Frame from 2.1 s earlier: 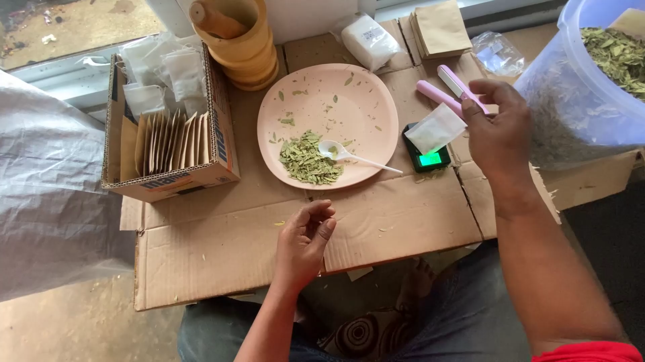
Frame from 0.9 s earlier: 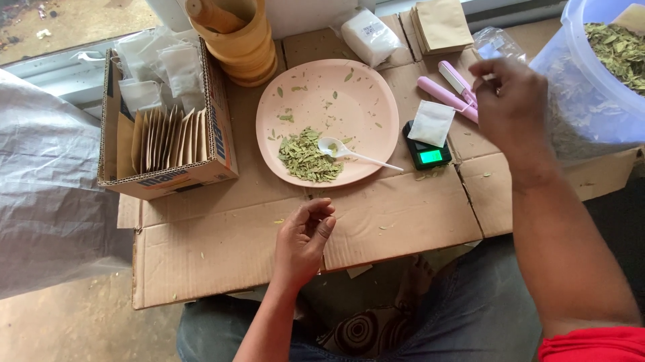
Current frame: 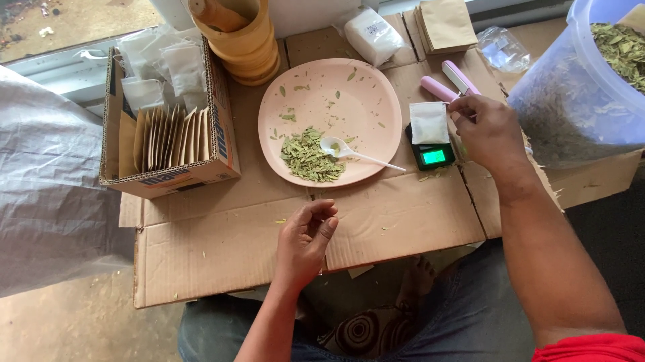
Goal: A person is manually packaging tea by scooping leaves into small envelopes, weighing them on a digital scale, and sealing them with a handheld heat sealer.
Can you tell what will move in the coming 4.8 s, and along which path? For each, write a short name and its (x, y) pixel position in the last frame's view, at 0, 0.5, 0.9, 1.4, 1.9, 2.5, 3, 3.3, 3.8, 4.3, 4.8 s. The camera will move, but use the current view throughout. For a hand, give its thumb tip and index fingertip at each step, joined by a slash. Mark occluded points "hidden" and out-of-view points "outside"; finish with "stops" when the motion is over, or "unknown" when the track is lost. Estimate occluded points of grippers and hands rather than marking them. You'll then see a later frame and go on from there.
white tea bag: (428, 123) (429, 123) (429, 123) (427, 133) (428, 134) (430, 124) (428, 126) (428, 126) (422, 107) (325, 130) (316, 141)
left hand: (334, 220)/(333, 203) (335, 220)/(334, 205) (334, 220)/(333, 205) (334, 219)/(333, 204) (334, 221)/(333, 206) (334, 219)/(333, 206) (334, 219)/(333, 205) (334, 219)/(333, 204) (338, 210)/(335, 193) (344, 144)/(317, 114) (309, 142)/(309, 144)
right hand: (461, 112)/(452, 105) (464, 87)/(456, 78) (433, 92)/(426, 84) (444, 113)/(440, 102) (465, 117)/(450, 109) (453, 98)/(451, 92) (444, 104)/(440, 94) (438, 105)/(431, 98) (435, 96)/(425, 86) (339, 114)/(329, 97) (364, 154)/(360, 142)

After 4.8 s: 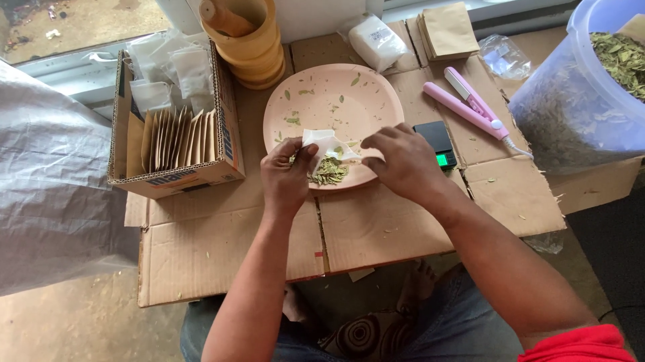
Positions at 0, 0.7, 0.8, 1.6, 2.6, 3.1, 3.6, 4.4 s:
white tea bag: (321, 144) (316, 147) (320, 147) (328, 145) (307, 140) (337, 143) (433, 120) (437, 131)
white plastic spoon: (359, 157) (376, 116) (373, 117) (356, 112) (364, 133) (359, 140) (353, 148) (353, 148)
left hand: (314, 145)/(315, 146) (313, 144)/(317, 145) (315, 144)/(319, 144) (322, 145)/(326, 138) (301, 140)/(307, 132) (346, 156)/(333, 135) (317, 198)/(311, 181) (318, 198)/(314, 182)
right hand: (368, 157)/(365, 145) (391, 113)/(389, 112) (391, 110)/(389, 112) (380, 105)/(372, 106) (374, 131)/(376, 135) (349, 139)/(349, 124) (451, 105)/(453, 94) (462, 105)/(460, 93)

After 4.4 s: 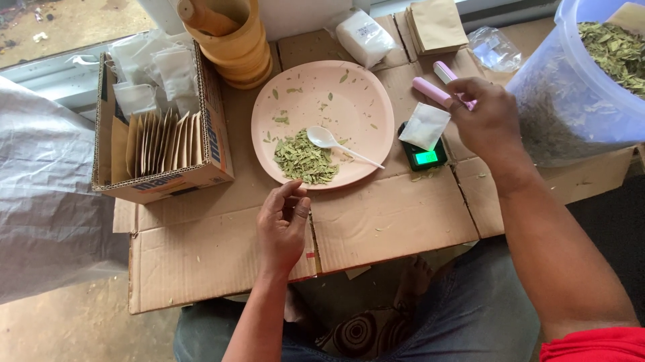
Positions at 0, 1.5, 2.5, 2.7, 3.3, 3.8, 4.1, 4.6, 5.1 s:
white tea bag: (425, 127) (425, 126) (424, 127) (424, 126) (377, 123) (309, 203) (306, 190) (309, 184) (313, 189)
pink handheld heat sealer: (453, 94) (453, 94) (453, 94) (453, 94) (453, 94) (453, 94) (449, 100) (403, 124) (337, 179)
left hand: (306, 199)/(301, 182) (305, 199)/(301, 183) (304, 200)/(300, 183) (304, 200)/(299, 184) (307, 197)/(300, 180) (308, 199)/(309, 199) (302, 190)/(306, 181) (306, 176)/(311, 184) (305, 182)/(311, 188)
right hand: (450, 100)/(447, 88) (466, 121)/(462, 119) (455, 101)/(458, 99) (449, 103)/(454, 98) (396, 135)/(391, 121) (415, 117)/(414, 95) (455, 120)/(463, 93) (423, 144)/(412, 109) (363, 185)/(357, 158)

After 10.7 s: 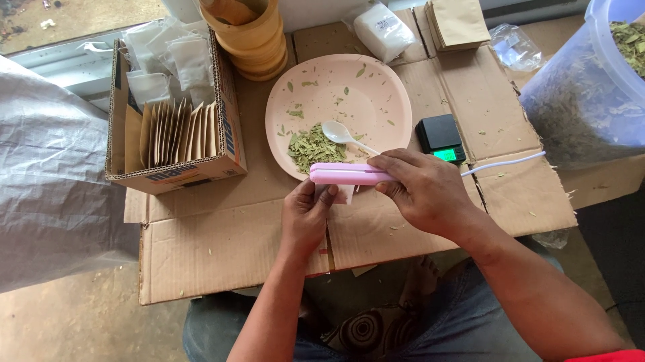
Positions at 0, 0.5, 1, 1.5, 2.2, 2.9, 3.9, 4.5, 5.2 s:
white tea bag: (338, 190) (337, 190) (333, 186) (331, 184) (335, 182) (330, 181) (323, 190) (386, 172) (379, 187)
pink handheld heat sealer: (363, 174) (362, 174) (412, 104) (464, 98) (470, 101) stops
brown paper envelope: (461, 20) (461, 20) (461, 20) (461, 20) (461, 19) (387, 83) (347, 211) (334, 195) (327, 202)
left hand: (334, 186)/(335, 176) (333, 187)/(335, 179) (333, 185)/(333, 187) (329, 185)/(331, 176) (334, 183)/(337, 184) (329, 183)/(331, 178) (322, 185)/(322, 195) (359, 219)/(339, 172) (352, 224)/(328, 167)
right hand: (374, 184)/(371, 164) (374, 183)/(371, 164) (424, 132)/(429, 103) (462, 109)/(482, 85) (471, 38)/(483, 39) (431, 83)/(422, 71) (325, 185)/(323, 171) (401, 166)/(402, 162) (393, 180)/(395, 170)

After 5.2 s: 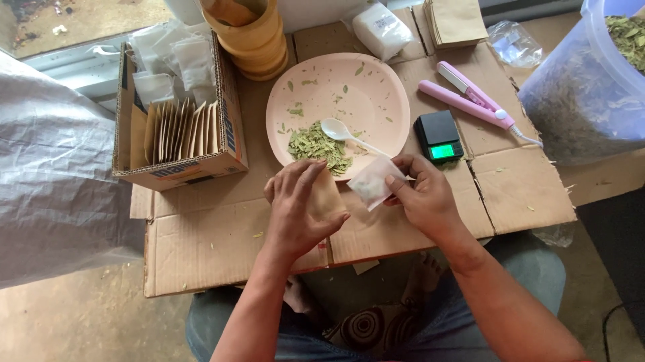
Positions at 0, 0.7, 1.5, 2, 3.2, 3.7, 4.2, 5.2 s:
white tea bag: (376, 182) (362, 188) (368, 169) (365, 175) (373, 181) (373, 184) (378, 178) (368, 176)
brown paper envelope: (322, 196) (313, 206) (332, 219) (335, 215) (336, 212) (340, 210) (339, 193) (321, 148)
left hand: (349, 219)/(324, 162) (321, 199)/(306, 170) (337, 210)/(334, 182) (337, 206)/(332, 173) (344, 202)/(339, 169) (345, 195)/(344, 168) (349, 169)/(356, 155) (316, 149)/(297, 100)
right hand: (390, 175)/(392, 166) (375, 183)/(376, 162) (385, 164)/(395, 142) (387, 176)/(395, 156) (367, 192)/(367, 171) (363, 194)/(359, 183) (367, 189)/(365, 179) (346, 178)/(368, 142)

